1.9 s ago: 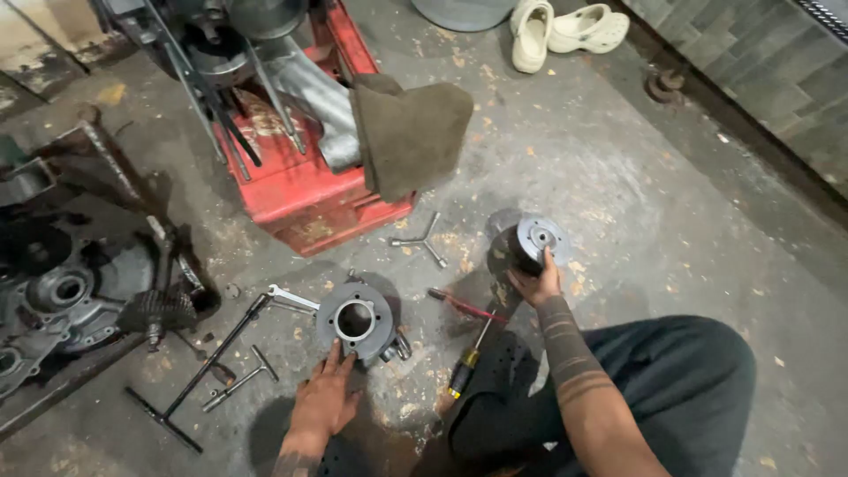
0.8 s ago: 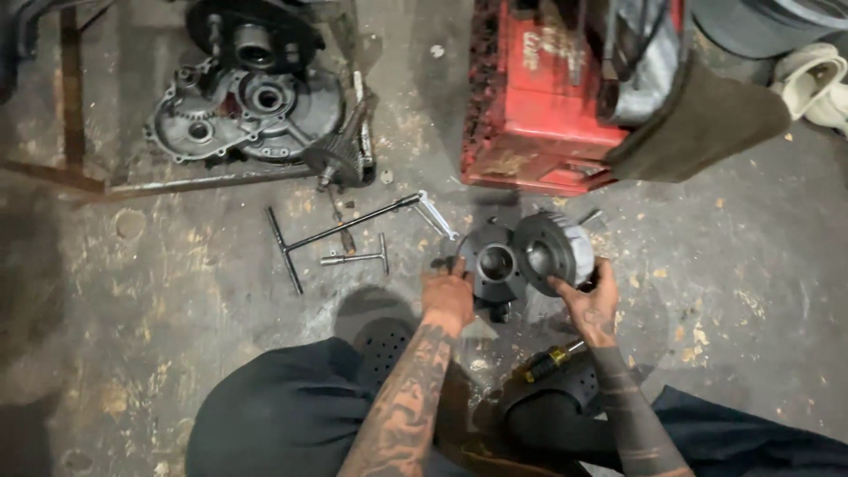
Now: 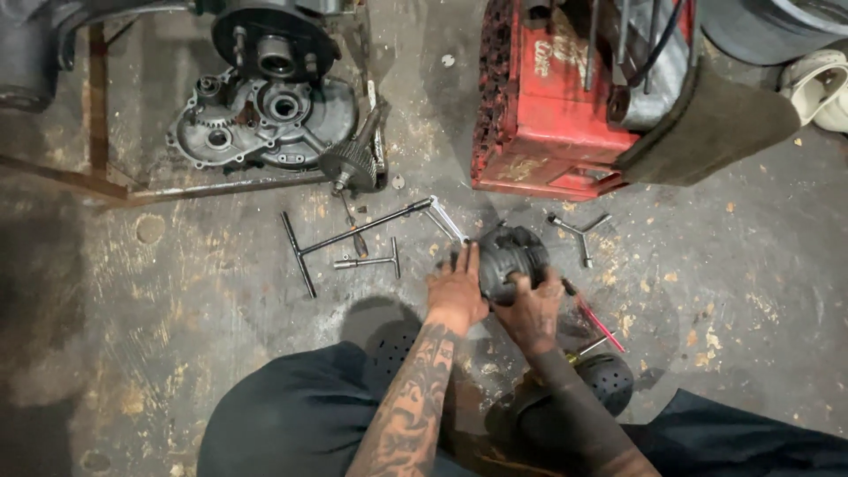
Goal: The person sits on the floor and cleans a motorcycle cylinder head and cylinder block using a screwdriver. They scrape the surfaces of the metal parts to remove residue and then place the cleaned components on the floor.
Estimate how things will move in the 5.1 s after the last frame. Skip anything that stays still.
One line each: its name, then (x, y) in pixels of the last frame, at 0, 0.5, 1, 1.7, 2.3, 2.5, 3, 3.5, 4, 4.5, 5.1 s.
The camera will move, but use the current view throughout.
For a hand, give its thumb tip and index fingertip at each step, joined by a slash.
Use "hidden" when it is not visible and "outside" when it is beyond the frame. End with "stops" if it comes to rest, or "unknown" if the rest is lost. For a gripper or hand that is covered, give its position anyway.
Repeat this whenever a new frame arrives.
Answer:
right hand: (497, 301)/(515, 276) (489, 308)/(510, 281) (494, 307)/(543, 251) (499, 312)/(541, 249) (515, 302)/(556, 257) (517, 301)/(555, 256) (519, 297)/(552, 251) (521, 295)/(553, 253) (518, 290)/(553, 256) (509, 301)/(548, 269) (509, 299)/(549, 265)

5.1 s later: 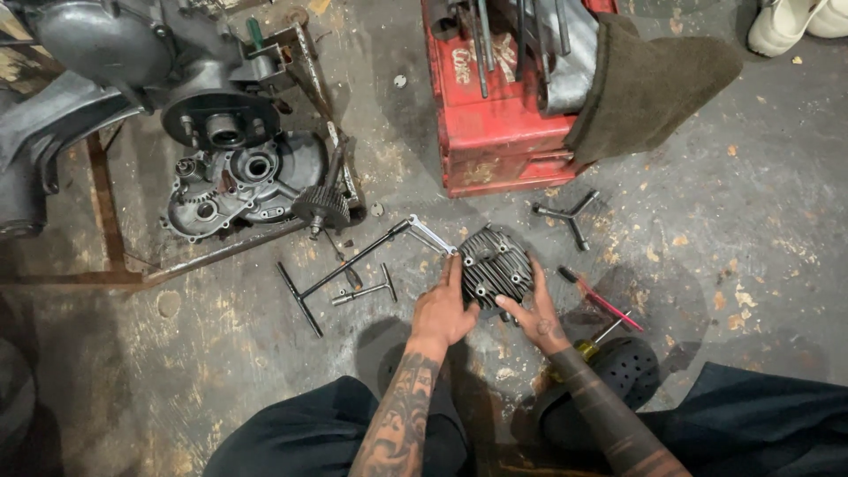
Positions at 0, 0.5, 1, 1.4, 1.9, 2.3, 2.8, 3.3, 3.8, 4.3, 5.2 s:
finned metal cylinder head: (494, 268) (495, 267) (494, 267) (493, 267) (494, 267) (493, 267) (487, 267) (472, 260) (472, 260) (475, 259) (471, 266)
left hand: (474, 309)/(455, 258) (473, 308)/(453, 256) (473, 308)/(453, 257) (474, 307)/(453, 258) (473, 308)/(452, 258) (473, 307)/(452, 257) (462, 313)/(444, 256) (431, 321)/(411, 274) (459, 306)/(428, 283) (478, 309)/(439, 269) (474, 314)/(443, 283)
right hand: (490, 300)/(527, 256) (487, 301)/(525, 256) (490, 302)/(525, 253) (491, 300)/(526, 253) (490, 300)/(524, 253) (490, 301)/(524, 254) (504, 294)/(536, 254) (574, 265)/(581, 258) (537, 302)/(549, 279) (491, 297)/(507, 225) (471, 303)/(496, 239)

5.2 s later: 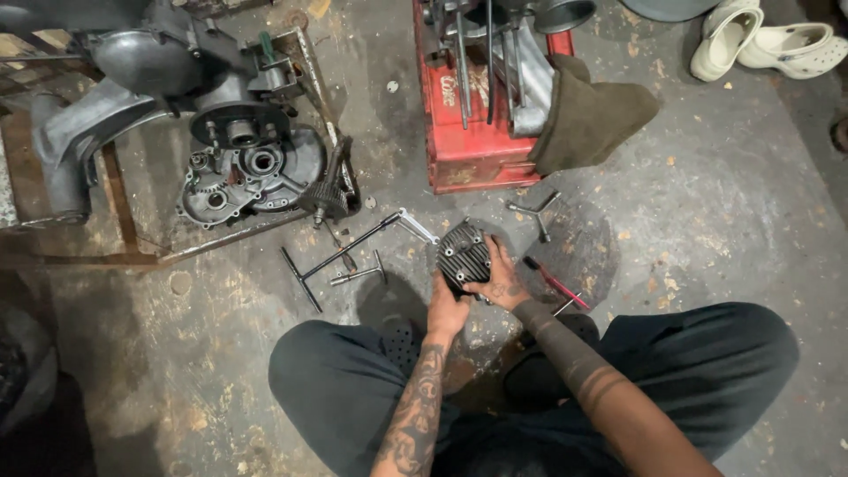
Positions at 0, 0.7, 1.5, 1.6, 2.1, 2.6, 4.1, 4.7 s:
right hand: (464, 288)/(485, 233) (466, 290)/(482, 234) (466, 288)/(482, 233) (465, 288)/(483, 233) (464, 290)/(481, 234) (467, 287)/(484, 233) (497, 311)/(528, 261) (527, 318)/(547, 279)

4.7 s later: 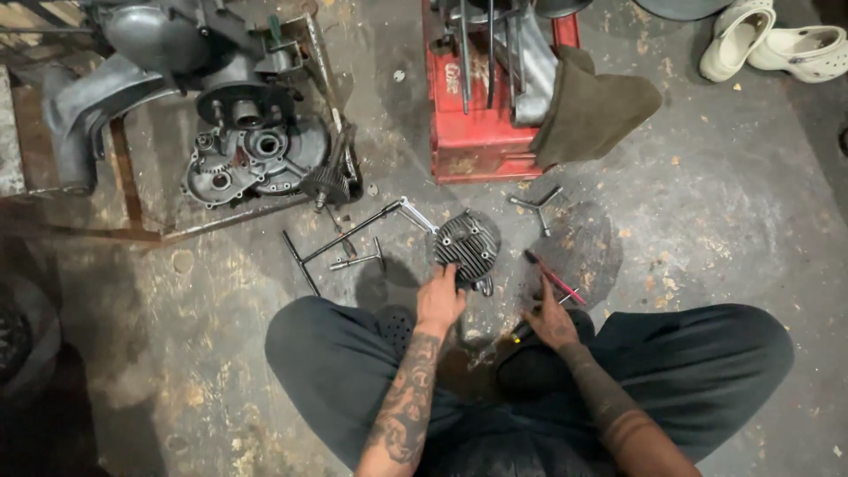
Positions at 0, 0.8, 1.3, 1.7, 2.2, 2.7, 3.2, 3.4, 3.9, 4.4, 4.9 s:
left hand: (460, 292)/(452, 269) (463, 303)/(454, 266) (465, 304)/(455, 271) (468, 299)/(456, 271) (460, 274)/(449, 259) (463, 265)/(448, 245) (462, 269)/(449, 247) (461, 267)/(447, 247) (458, 266)/(443, 243) (430, 266)/(421, 265) (446, 303)/(433, 295)
right hand: (523, 314)/(545, 277) (487, 293)/(489, 259) (483, 284)/(488, 261) (486, 282)/(489, 255) (489, 289)/(490, 255) (501, 280)/(495, 250) (486, 256)/(481, 231) (488, 253)/(481, 231) (484, 253)/(483, 226) (537, 288)/(537, 268) (526, 300)/(526, 289)

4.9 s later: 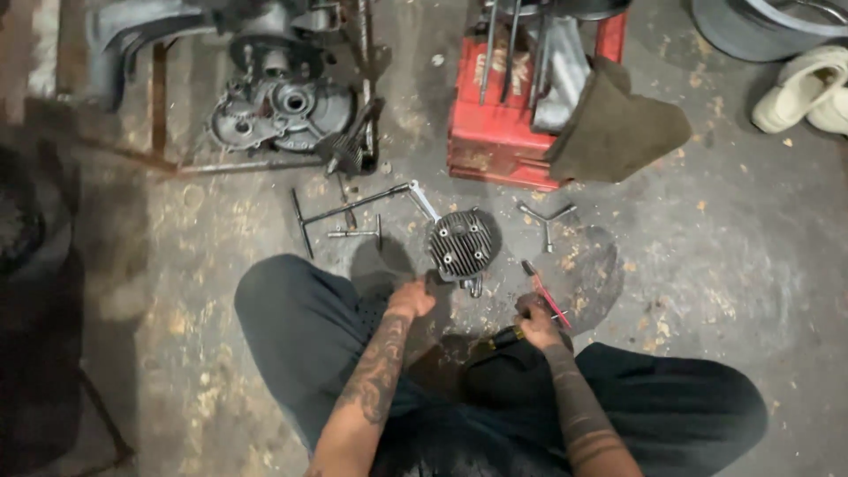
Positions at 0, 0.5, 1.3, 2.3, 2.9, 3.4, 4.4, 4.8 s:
finned metal cylinder head: (462, 242) (462, 242) (462, 242) (475, 246) (530, 284) (529, 277) (536, 284) (536, 284)
red-handled small brush: (546, 294) (557, 291) (555, 292) (579, 290) (602, 272) (608, 267) (566, 280) (541, 301)
left hand: (430, 297)/(420, 287) (443, 316)/(434, 303) (456, 262)/(433, 229) (477, 288)/(482, 234) (518, 319)/(544, 281) (540, 287)/(550, 273) (454, 278)/(461, 251) (424, 257)/(420, 232)
right hand: (513, 316)/(516, 304) (535, 318)/(547, 298) (535, 314)/(545, 307) (545, 302)/(548, 288) (586, 291)/(589, 284) (593, 291)/(598, 287) (560, 302)/(556, 282) (565, 301)/(566, 291)

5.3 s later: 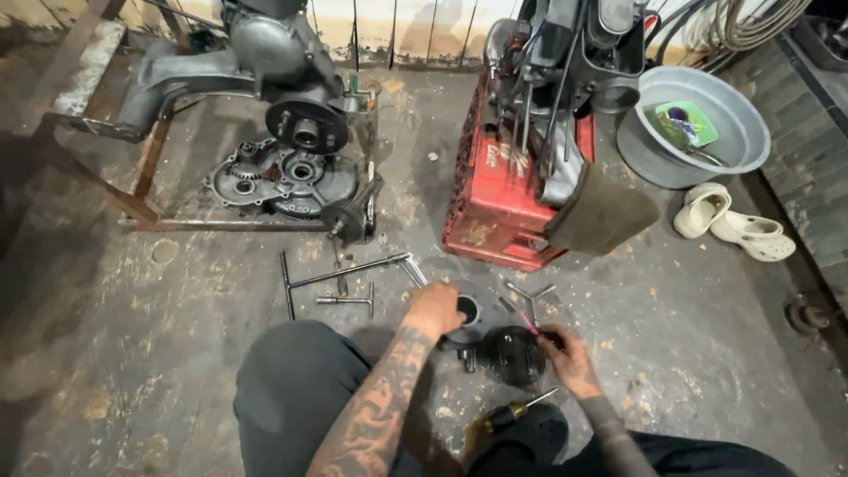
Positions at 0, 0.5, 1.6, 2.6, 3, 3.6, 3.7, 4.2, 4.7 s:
red-handled small brush: (522, 318) (489, 335) (481, 335) (485, 341) (491, 336) (474, 345) (488, 341) (498, 338) (510, 368)
left hand: (456, 317)/(446, 297) (433, 354)/(438, 315) (435, 354)/(447, 320) (435, 356)/(447, 322) (436, 354)/(448, 320) (435, 353)/(446, 321) (432, 352)/(446, 322) (433, 354)/(448, 321) (446, 340)/(453, 311)
right hand: (541, 341)/(539, 330) (514, 363)/(511, 346) (509, 353)/(504, 342) (509, 358)/(498, 345) (515, 349)/(507, 342) (495, 362)/(488, 348) (516, 360)/(502, 346) (520, 355)/(518, 347) (526, 382)/(529, 375)

